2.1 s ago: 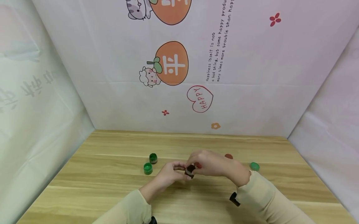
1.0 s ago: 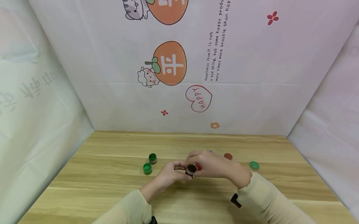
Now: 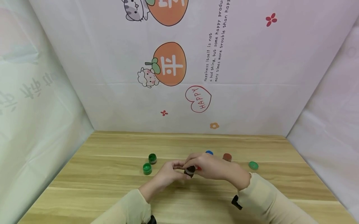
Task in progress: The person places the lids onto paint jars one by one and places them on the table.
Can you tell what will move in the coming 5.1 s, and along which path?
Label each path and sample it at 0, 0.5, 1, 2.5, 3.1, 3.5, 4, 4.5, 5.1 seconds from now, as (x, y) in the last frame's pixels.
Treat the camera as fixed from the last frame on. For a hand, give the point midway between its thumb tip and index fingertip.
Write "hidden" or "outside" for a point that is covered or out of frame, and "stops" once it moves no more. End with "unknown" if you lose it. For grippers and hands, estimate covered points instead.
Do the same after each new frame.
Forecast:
dark brown paint jar: (188, 174) (188, 174) (188, 174) (190, 169) (199, 175) (206, 181) (209, 185) stops
dark brown lid: (191, 169) (190, 168) (190, 169) (192, 164) (202, 170) (208, 176) (210, 180) stops
left hand: (194, 172) (194, 172) (194, 173) (180, 161) (157, 157) (153, 163) (152, 170) stops
right hand: (192, 171) (191, 172) (190, 172) (194, 167) (203, 174) (208, 179) (212, 184) (211, 183) (213, 180)

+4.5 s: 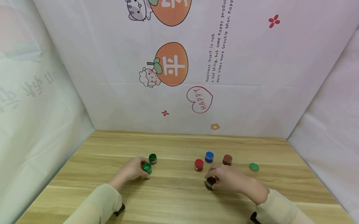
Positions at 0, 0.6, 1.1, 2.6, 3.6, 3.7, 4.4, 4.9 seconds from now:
light green paint jar: (147, 169) (147, 168) (150, 169) (166, 163) (177, 164) (178, 164) (184, 164) (188, 166)
light green lid: (254, 167) (254, 167) hidden (253, 166) (243, 160) (240, 160) (216, 156) (198, 160)
left hand: (154, 171) (154, 171) (156, 171) (171, 165) (183, 165) (183, 165) (188, 165) (192, 168)
right hand: (212, 184) (214, 181) (223, 171) (256, 166) (245, 161) (242, 161) (218, 157) (200, 162)

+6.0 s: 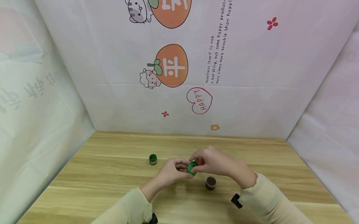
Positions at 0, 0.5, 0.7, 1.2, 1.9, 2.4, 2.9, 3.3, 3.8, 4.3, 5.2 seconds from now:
right hand: (194, 168) (194, 169) (194, 169) (193, 167) (194, 170) (194, 170) (194, 171) stops

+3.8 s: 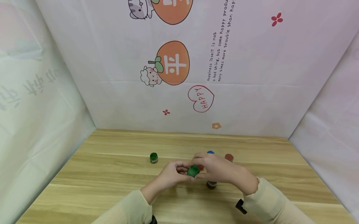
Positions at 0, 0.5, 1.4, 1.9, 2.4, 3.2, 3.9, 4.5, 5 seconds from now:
light green paint jar: (192, 172) (191, 171) (190, 172) (190, 171) (188, 177) (182, 183) stops
light green lid: (195, 169) (194, 168) (193, 169) (193, 168) (189, 173) (182, 179) stops
left hand: (197, 173) (195, 173) (195, 174) (196, 170) (194, 177) (186, 184) (186, 181) (172, 153) (158, 150)
right hand: (194, 174) (192, 173) (193, 172) (192, 171) (205, 163) (223, 168) (221, 170) stops

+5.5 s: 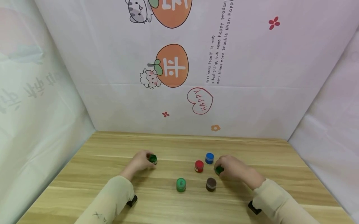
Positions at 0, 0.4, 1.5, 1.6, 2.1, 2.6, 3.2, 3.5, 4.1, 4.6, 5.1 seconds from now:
dark green paint jar: (153, 160) (153, 160) (168, 158) (169, 158) (180, 162) (186, 166) (189, 168) (189, 169) (193, 170) stops
dark green lid: (219, 169) (219, 169) (215, 162) (213, 161) (202, 160) (196, 161) (192, 165) (193, 165) stops
left hand: (158, 161) (159, 161) (172, 160) (174, 160) (185, 164) (191, 168) (195, 170) stops
right hand: (221, 173) (221, 172) (216, 165) (214, 164) (204, 163) (197, 164) (195, 168) (194, 168) (196, 170) stops

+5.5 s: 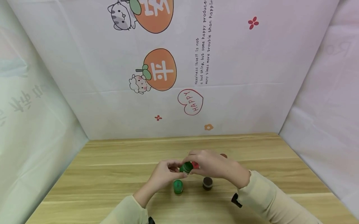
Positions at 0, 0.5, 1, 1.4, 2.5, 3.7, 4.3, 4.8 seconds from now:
dark green paint jar: (185, 170) (185, 171) (185, 170) (184, 170) (185, 170) (201, 163) (213, 169) (214, 171)
dark green lid: (188, 166) (189, 167) (189, 167) (188, 166) (189, 166) (203, 158) (214, 165) (215, 168)
left hand: (190, 170) (191, 171) (190, 170) (191, 171) (191, 170) (185, 162) (176, 162) (171, 159)
right hand: (190, 170) (191, 171) (188, 171) (188, 169) (189, 168) (204, 160) (214, 166) (215, 169)

